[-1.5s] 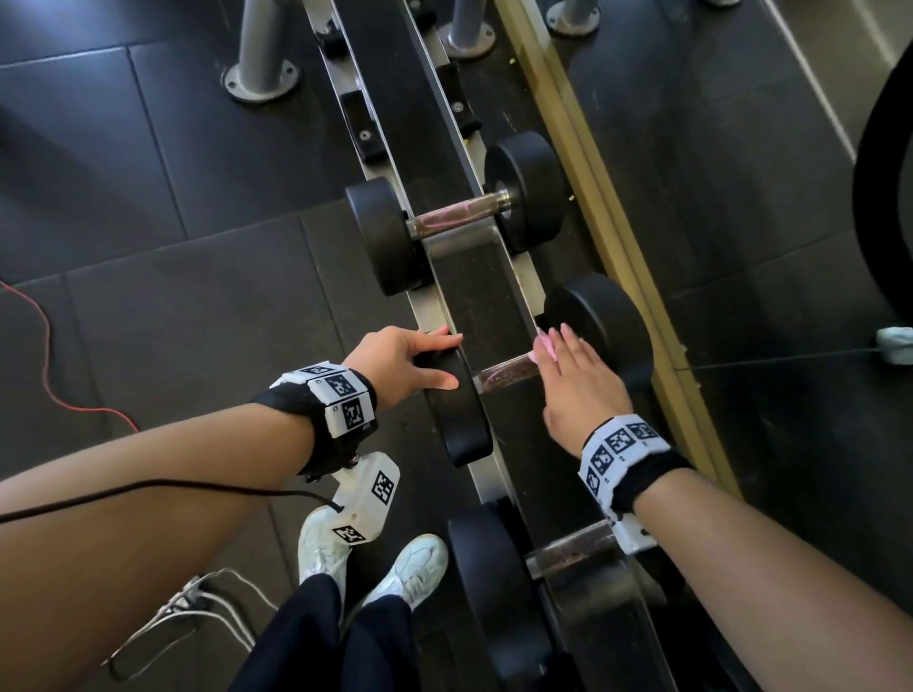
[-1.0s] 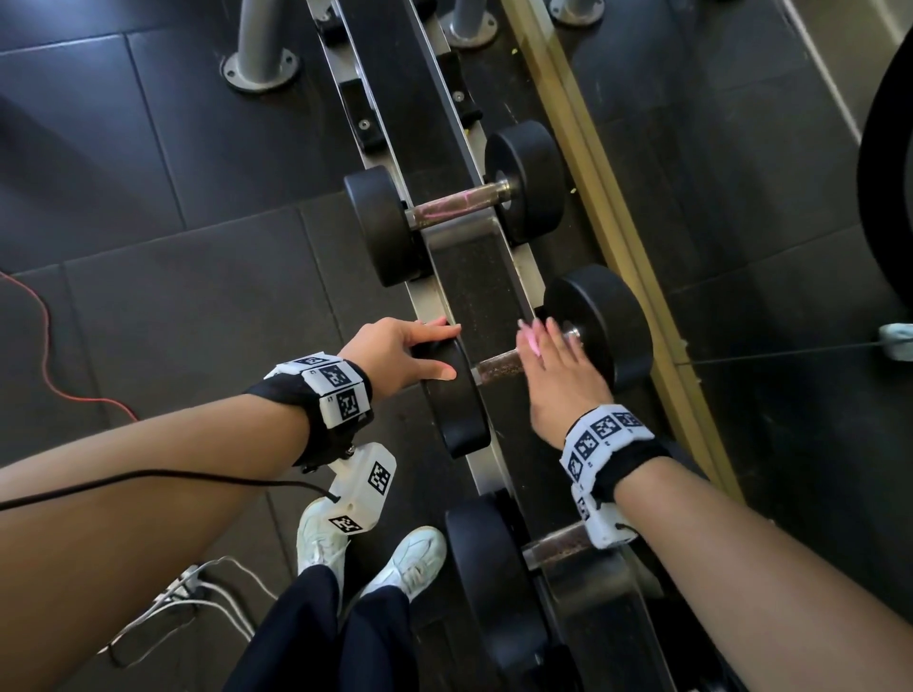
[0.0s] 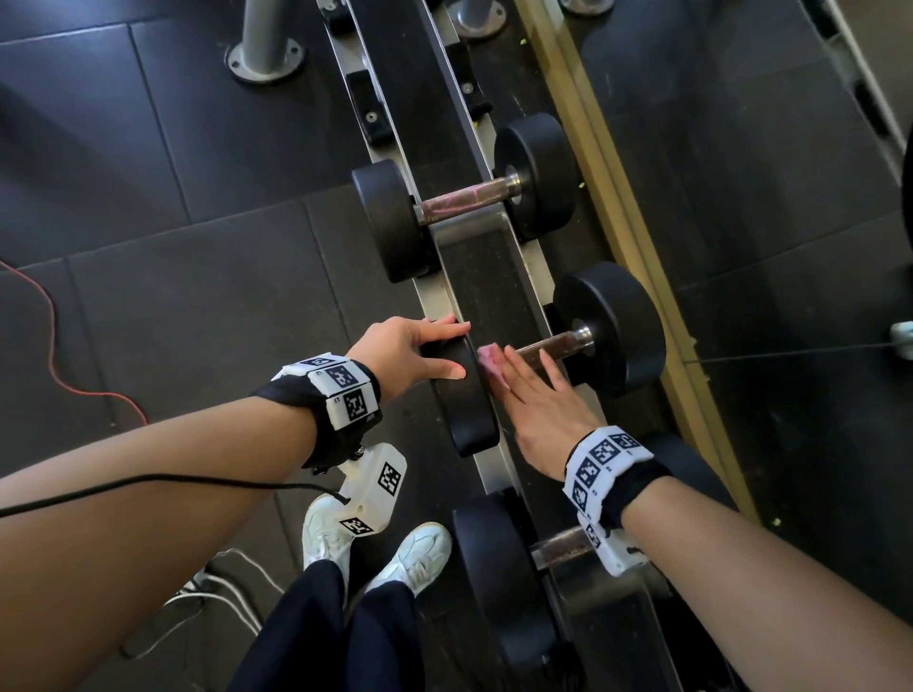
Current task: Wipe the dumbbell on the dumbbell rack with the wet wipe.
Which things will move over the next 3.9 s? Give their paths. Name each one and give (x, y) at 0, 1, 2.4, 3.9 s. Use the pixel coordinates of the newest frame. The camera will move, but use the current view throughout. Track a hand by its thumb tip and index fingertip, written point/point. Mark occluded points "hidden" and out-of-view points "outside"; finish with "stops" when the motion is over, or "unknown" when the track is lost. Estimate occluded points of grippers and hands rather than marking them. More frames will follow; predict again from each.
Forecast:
pink wet wipe: (491, 361) (490, 358) (505, 349) (527, 331)
right hand: (515, 425)/(488, 359) (513, 386)/(481, 361) (525, 352)/(502, 345) (520, 331)/(502, 322)

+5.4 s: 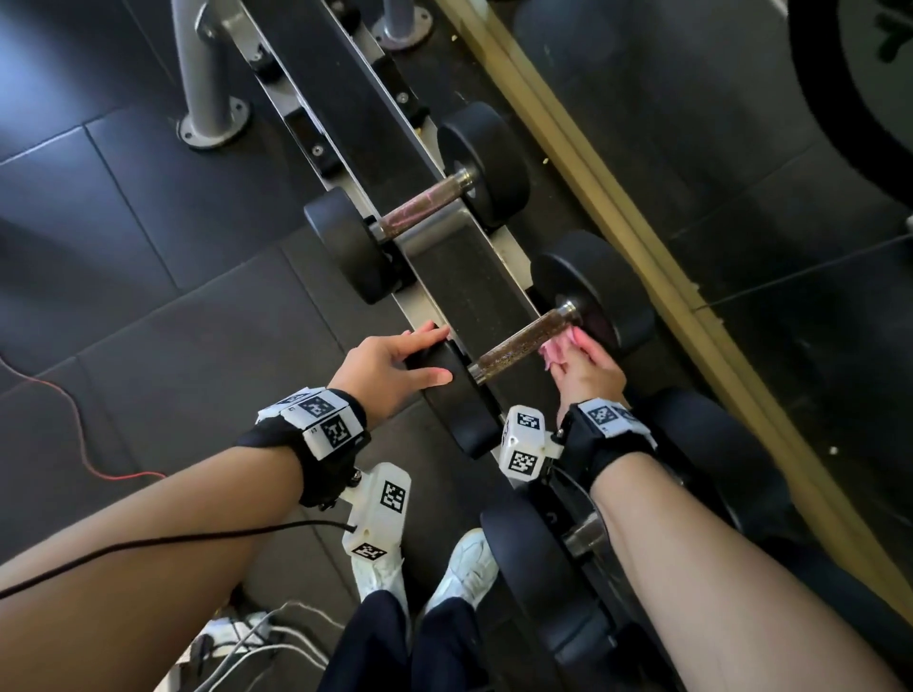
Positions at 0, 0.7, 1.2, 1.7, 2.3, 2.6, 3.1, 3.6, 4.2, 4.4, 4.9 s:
pink wet wipe: (559, 342) (546, 352) (517, 357) (512, 371) (508, 331) (478, 274) (457, 188) (434, 180) (458, 203) (434, 210) (410, 196)
left hand: (451, 377)/(451, 326) (450, 378)/(450, 326) (450, 378)/(451, 326) (450, 377)/(451, 324) (424, 342)/(430, 305) (362, 238)/(374, 197) (347, 230)/(326, 195) (346, 224)/(328, 186) stops
right hand: (557, 342)/(564, 332) (539, 356)/(545, 342) (523, 372)/(542, 364) (508, 365)/(517, 373) (505, 324)/(524, 322) (471, 272)/(491, 273) (462, 183)/(471, 195) (421, 187)/(423, 165) (461, 207)/(465, 200) (424, 221)/(423, 210) (408, 206)/(403, 199)

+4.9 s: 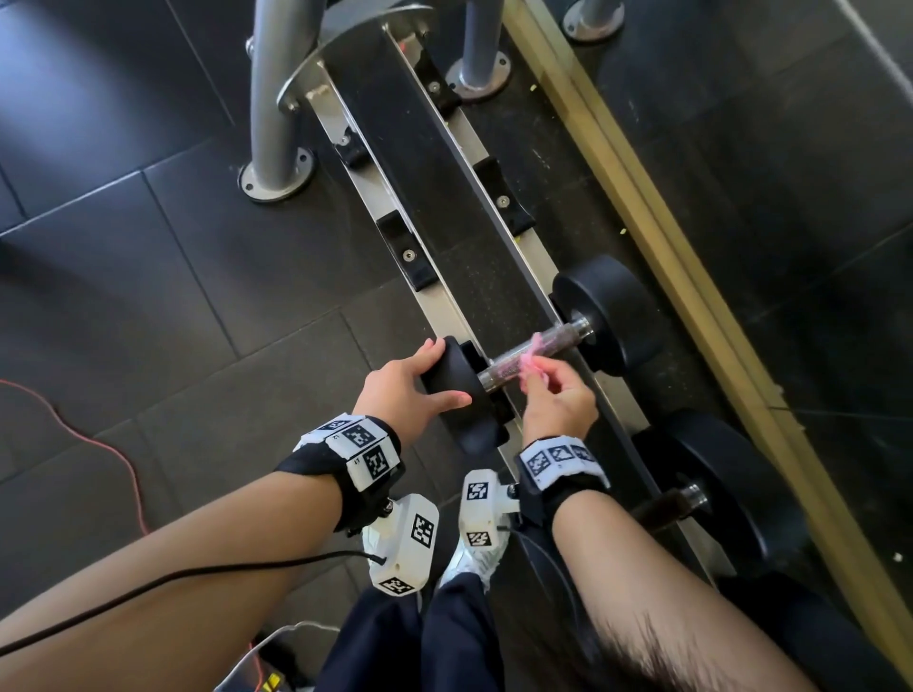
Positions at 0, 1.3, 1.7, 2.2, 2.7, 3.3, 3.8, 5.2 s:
pink wet wipe: (532, 357) (543, 335) (496, 365) (481, 367) (518, 318) (494, 340) (484, 354) (565, 359)
right hand: (527, 364)/(525, 362) (538, 336)/(537, 331) (495, 358)/(492, 369) (482, 363)/(483, 373) (530, 332)/(519, 313) (499, 330)/(494, 336) (489, 342)/(485, 354) (559, 356)/(572, 343)

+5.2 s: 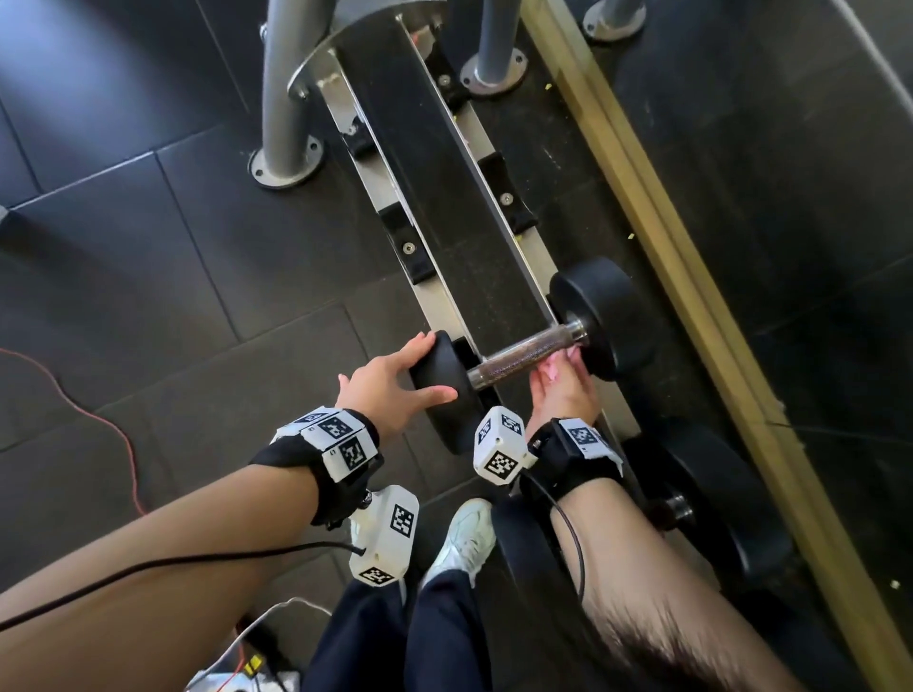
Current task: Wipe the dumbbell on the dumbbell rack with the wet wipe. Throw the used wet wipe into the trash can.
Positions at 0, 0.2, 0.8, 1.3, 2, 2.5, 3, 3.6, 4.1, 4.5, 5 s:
pink wet wipe: (558, 361) (538, 372) (534, 375) (525, 380) (503, 390) (517, 320) (498, 345) (516, 342) (553, 504) hidden hidden
left hand: (453, 387)/(430, 329) (452, 387)/(431, 329) (451, 386)/(430, 328) (451, 387)/(430, 327) (452, 387)/(431, 328) (451, 386)/(430, 328) (452, 386)/(430, 328) (453, 385)/(433, 329) (420, 441)/(415, 411) unknown
right hand: (552, 358)/(566, 345) (521, 379)/(531, 365) (518, 385)/(526, 364) (520, 381)/(517, 369) (505, 383)/(480, 391) (529, 340)/(514, 311) (507, 375)/(486, 365) (525, 375)/(501, 334) (540, 505)/(544, 485) unknown

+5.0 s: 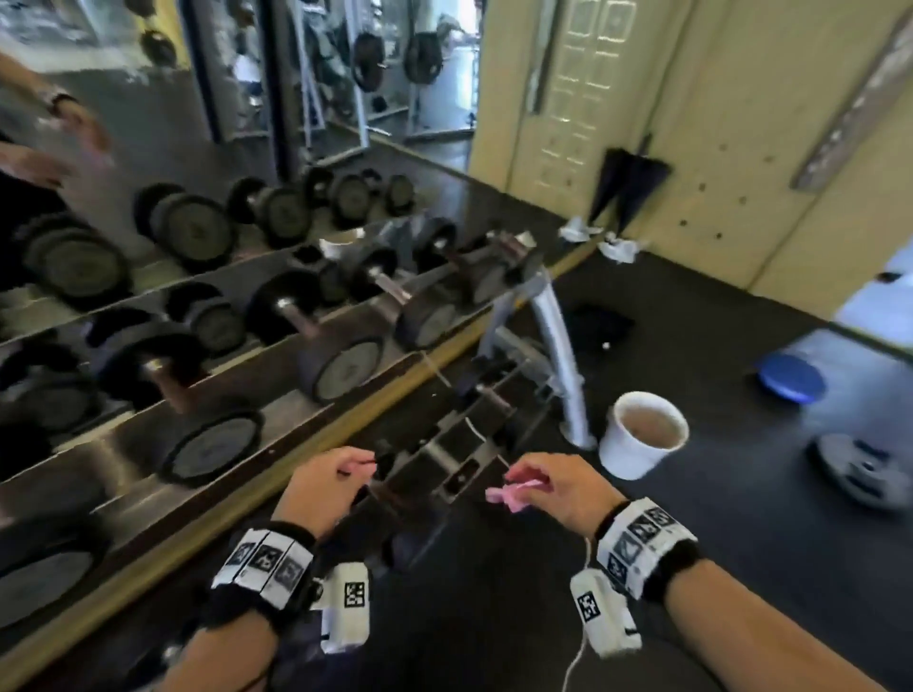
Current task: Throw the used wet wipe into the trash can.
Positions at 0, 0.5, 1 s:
pink wet wipe: (512, 495) (738, 410) (708, 336)
left hand: (372, 472)/(378, 466) (586, 359)/(589, 355) (608, 290)/(611, 289)
right hand: (514, 501)/(510, 486) (747, 422)/(745, 410) (710, 346)/(730, 334)

